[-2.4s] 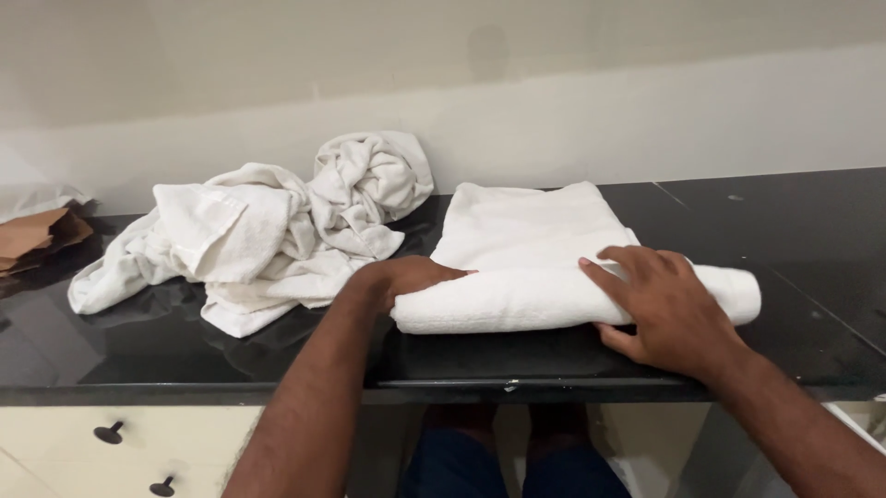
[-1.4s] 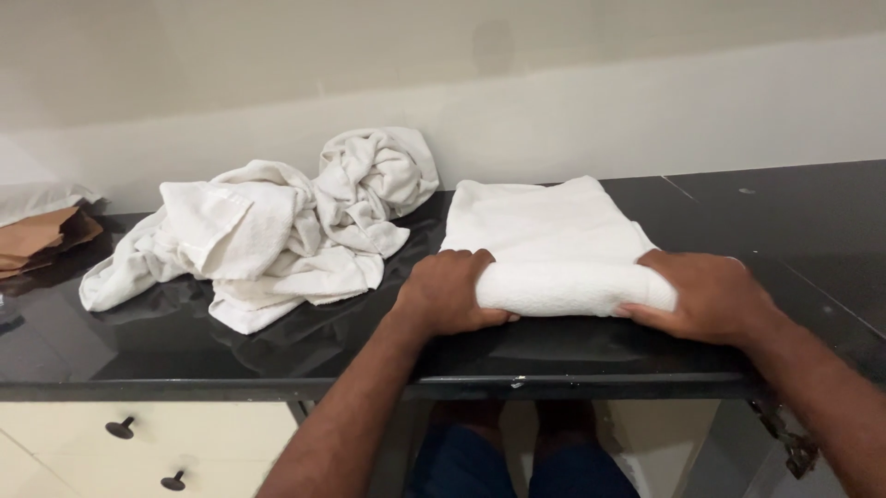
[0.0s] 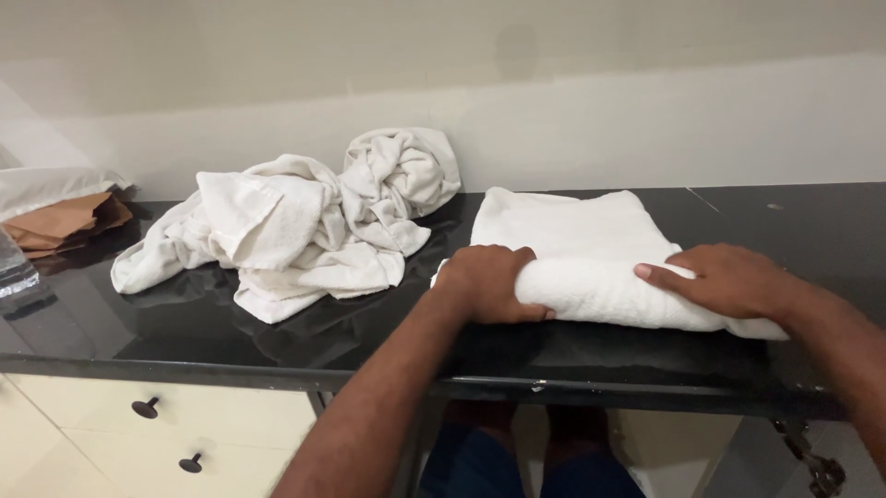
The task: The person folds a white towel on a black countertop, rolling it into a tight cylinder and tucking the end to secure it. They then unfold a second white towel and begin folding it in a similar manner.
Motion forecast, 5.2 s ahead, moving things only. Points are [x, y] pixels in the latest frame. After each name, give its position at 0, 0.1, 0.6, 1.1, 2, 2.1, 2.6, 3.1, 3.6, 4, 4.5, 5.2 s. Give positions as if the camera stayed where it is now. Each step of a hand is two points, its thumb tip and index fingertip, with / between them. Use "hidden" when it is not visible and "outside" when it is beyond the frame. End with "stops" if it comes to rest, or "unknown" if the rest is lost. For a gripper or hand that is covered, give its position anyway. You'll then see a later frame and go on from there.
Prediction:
white rolled towel: [588, 270] [577, 267] [566, 265] [582, 266] [562, 254] [565, 255] [576, 259] [575, 256] [570, 260] [580, 256] [575, 253] [592, 242]
left hand: [547, 318]/[526, 264] [544, 315]/[524, 269] [546, 309]/[516, 278] [546, 316]/[544, 242] [539, 302]/[519, 241] [538, 298]/[517, 236] [490, 279]/[476, 242] [474, 241]/[475, 252] [494, 274]/[486, 240] [486, 260]/[487, 255] [474, 246]/[475, 232] [483, 294]/[486, 226]
right hand: [643, 272]/[669, 283] [624, 284]/[648, 265] [564, 321]/[577, 266] [575, 308]/[588, 294] [590, 295]/[587, 243] [589, 287]/[590, 242] [603, 271]/[607, 253] [589, 306]/[594, 224] [575, 304]/[571, 226] [605, 292]/[603, 222] [620, 284]/[625, 219] [652, 271]/[718, 221]

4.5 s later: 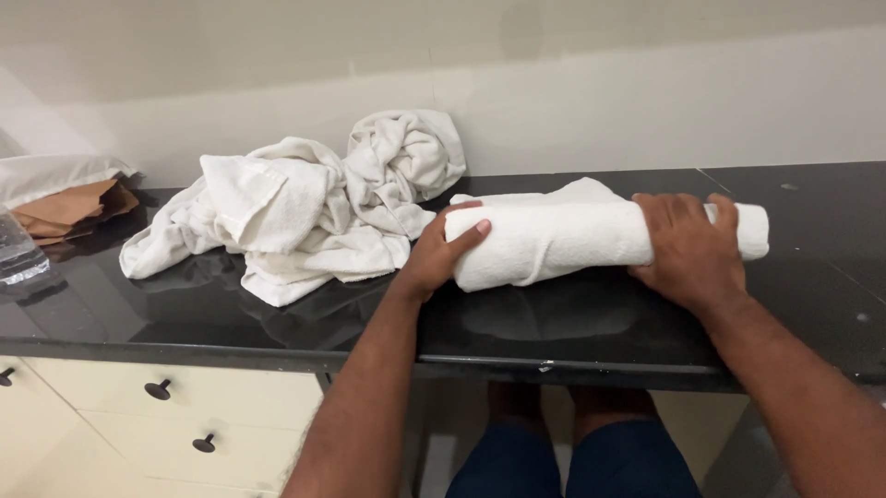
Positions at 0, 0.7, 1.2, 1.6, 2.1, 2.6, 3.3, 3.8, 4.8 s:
white rolled towel: [588, 232] [606, 222] [599, 225] [596, 228] [605, 220] [605, 223] [600, 225] [593, 238] [615, 246]
left hand: [487, 225]/[487, 212] [495, 274]/[499, 205] [488, 279]/[490, 199] [483, 270]/[490, 205] [485, 263]/[487, 203] [485, 257]/[483, 202] [479, 259]/[480, 208] [481, 262]/[488, 215] [489, 276]/[471, 194]
right hand: [633, 264]/[640, 198] [666, 252]/[736, 200] [697, 256]/[725, 236] [706, 252]/[723, 249] [720, 227]/[721, 221] [714, 237]/[717, 216] [735, 240]/[749, 237] [598, 285]/[613, 208] [633, 256]/[654, 238]

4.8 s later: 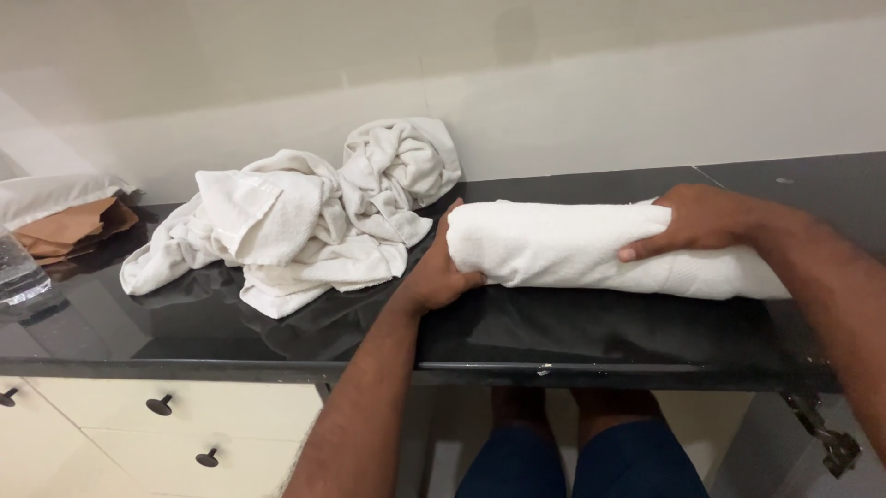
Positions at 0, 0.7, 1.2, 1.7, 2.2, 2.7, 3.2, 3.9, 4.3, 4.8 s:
white rolled towel: [609, 249] [618, 230] [583, 221] [587, 223] [587, 223] [601, 222] [604, 222] [610, 230] [613, 215] [597, 221]
left hand: [485, 282]/[464, 202] [495, 243]/[467, 226] [471, 228]/[429, 230] [473, 233]/[440, 256] [472, 232]/[440, 249] [478, 256]/[456, 241] [471, 251]/[456, 232] [496, 271]/[460, 187] [496, 247]/[481, 194] [481, 230]/[463, 192]
right hand: [627, 258]/[648, 240] [773, 193]/[787, 201] [695, 228]/[735, 220] [694, 262]/[710, 252] [695, 254]/[724, 248] [712, 256]/[738, 241] [757, 241]/[764, 232] [704, 267]/[736, 257] [724, 232]/[734, 235] [727, 254]/[745, 250]

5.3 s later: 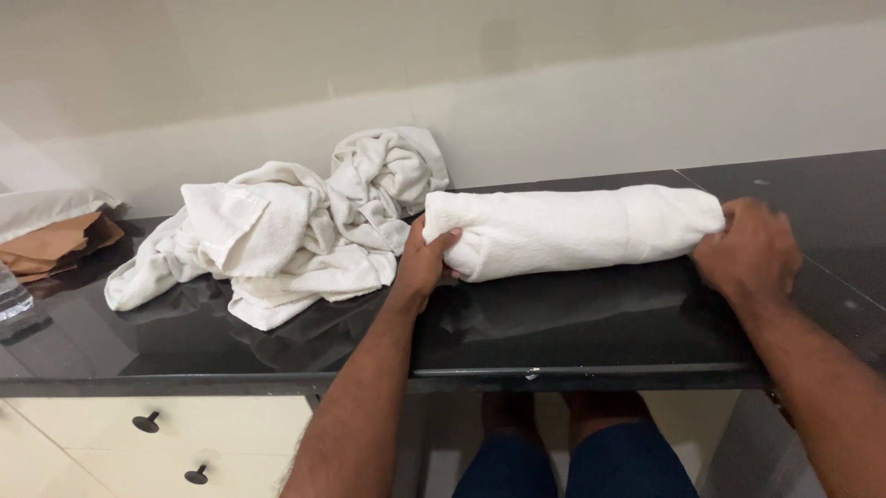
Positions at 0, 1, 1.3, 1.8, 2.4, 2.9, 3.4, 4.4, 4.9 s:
white rolled towel: [574, 230] [600, 243] [600, 241] [602, 235] [606, 232] [603, 233] [605, 232] [594, 226] [593, 229]
left hand: [456, 231]/[443, 213] [458, 226]/[456, 267] [466, 223]/[442, 232] [495, 245]/[462, 258] [494, 255]/[471, 222] [501, 262]/[495, 251] [497, 255]/[474, 249] [486, 248]/[468, 253] [486, 254]/[457, 239]
right hand: [708, 241]/[726, 223] [597, 282]/[613, 208] [596, 279]/[612, 209] [597, 274]/[615, 205] [600, 269]/[615, 206] [600, 267]/[613, 207] [669, 218]/[725, 194] [729, 227]/[746, 211] [714, 222]/[730, 234]

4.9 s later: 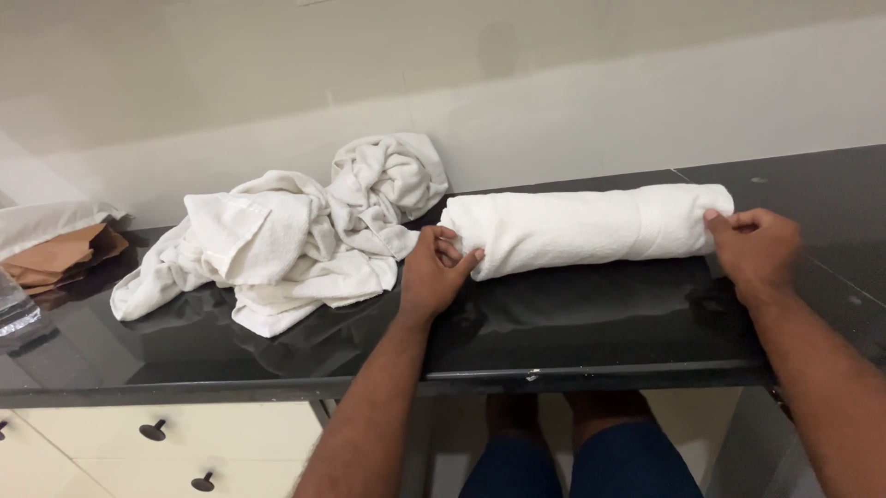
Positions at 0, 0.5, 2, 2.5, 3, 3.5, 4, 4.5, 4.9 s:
white rolled towel: [588, 227] [589, 225] [567, 222] [571, 226] [575, 232] [613, 244] [620, 252] [599, 288] [535, 273]
left hand: [482, 254]/[454, 240] [490, 262]/[441, 222] [457, 233]/[442, 231] [455, 234]/[442, 231] [460, 242]/[464, 236] [477, 273]/[484, 268] [484, 252]/[471, 240] [497, 241]/[469, 216] [523, 231]/[492, 235]
right hand: [709, 217]/[726, 228] [700, 238]/[725, 240] [683, 255]/[697, 224] [686, 255]/[722, 210] [690, 220]/[711, 182] [587, 281]/[581, 197] [602, 273]/[584, 236] [560, 227]/[560, 248] [555, 232]/[600, 263]

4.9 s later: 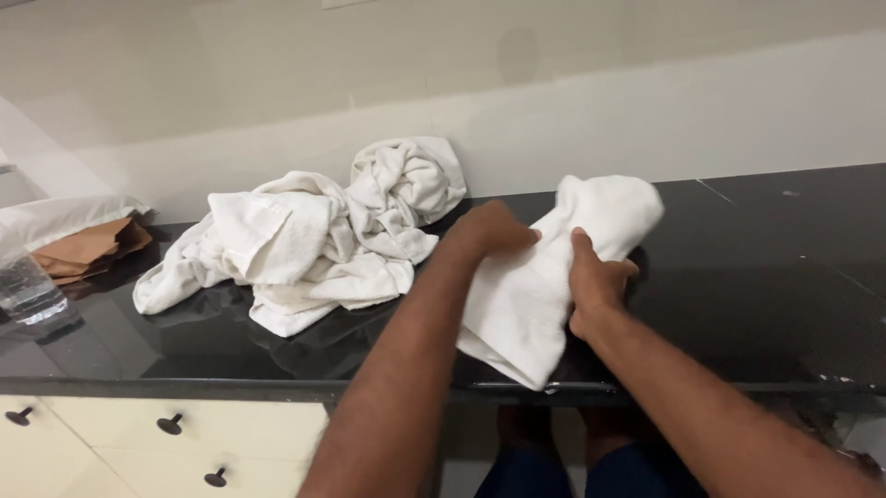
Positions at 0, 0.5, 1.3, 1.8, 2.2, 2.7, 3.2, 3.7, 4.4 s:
white rolled towel: [554, 274] [566, 257] [577, 265] [575, 264] [573, 266] [571, 279] [564, 263] [569, 260] [646, 214]
left hand: [543, 232]/[510, 235] [577, 274]/[521, 235] [501, 235]/[481, 232] [493, 233]/[473, 233] [497, 233]/[479, 245] [496, 237]/[477, 257] [493, 227]/[481, 250] [504, 243]/[513, 223] [558, 256]/[563, 209]
right hand: [576, 233]/[621, 266] [602, 231]/[663, 198] [633, 200]/[687, 217] [660, 191]/[680, 196] [631, 189]/[657, 197] [645, 246]/[662, 247] [526, 295]/[518, 236] [608, 294]/[571, 229] [639, 258]/[608, 195]

